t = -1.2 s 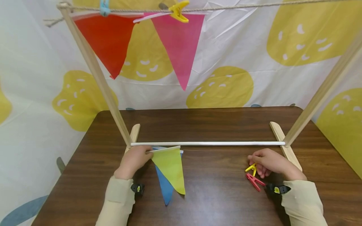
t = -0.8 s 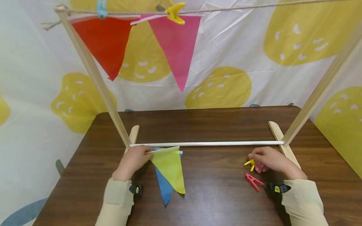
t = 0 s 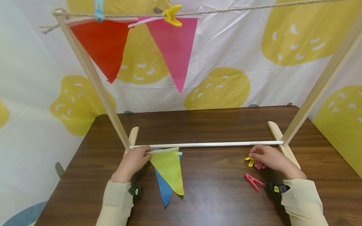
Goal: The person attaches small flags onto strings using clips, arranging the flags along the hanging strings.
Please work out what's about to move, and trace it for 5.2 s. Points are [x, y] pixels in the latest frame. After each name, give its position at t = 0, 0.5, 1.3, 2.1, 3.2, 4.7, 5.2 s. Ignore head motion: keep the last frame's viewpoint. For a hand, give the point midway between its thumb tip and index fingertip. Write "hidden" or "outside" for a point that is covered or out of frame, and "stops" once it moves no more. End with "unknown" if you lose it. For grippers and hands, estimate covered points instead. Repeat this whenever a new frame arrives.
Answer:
yellow clothespin: [250, 161] [250, 163] [251, 164] [247, 156] [251, 156] [258, 154] [255, 150]
right hand: [248, 153] [248, 154] [248, 155] [248, 153] [249, 152] [259, 154] [256, 150]

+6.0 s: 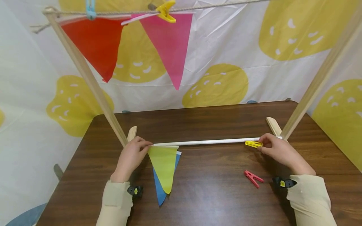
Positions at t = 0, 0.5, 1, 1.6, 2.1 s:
yellow triangular flag: [164, 163] [171, 157] [171, 145] [171, 145] [173, 148]

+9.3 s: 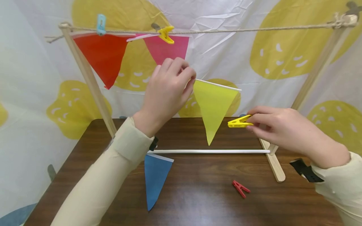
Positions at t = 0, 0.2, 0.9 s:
yellow triangular flag: [214, 104] [218, 100] [227, 85]
yellow clothespin: [239, 122] [242, 119] [246, 99]
left hand: [193, 79] [197, 75] [207, 61]
right hand: [247, 129] [249, 127] [252, 110]

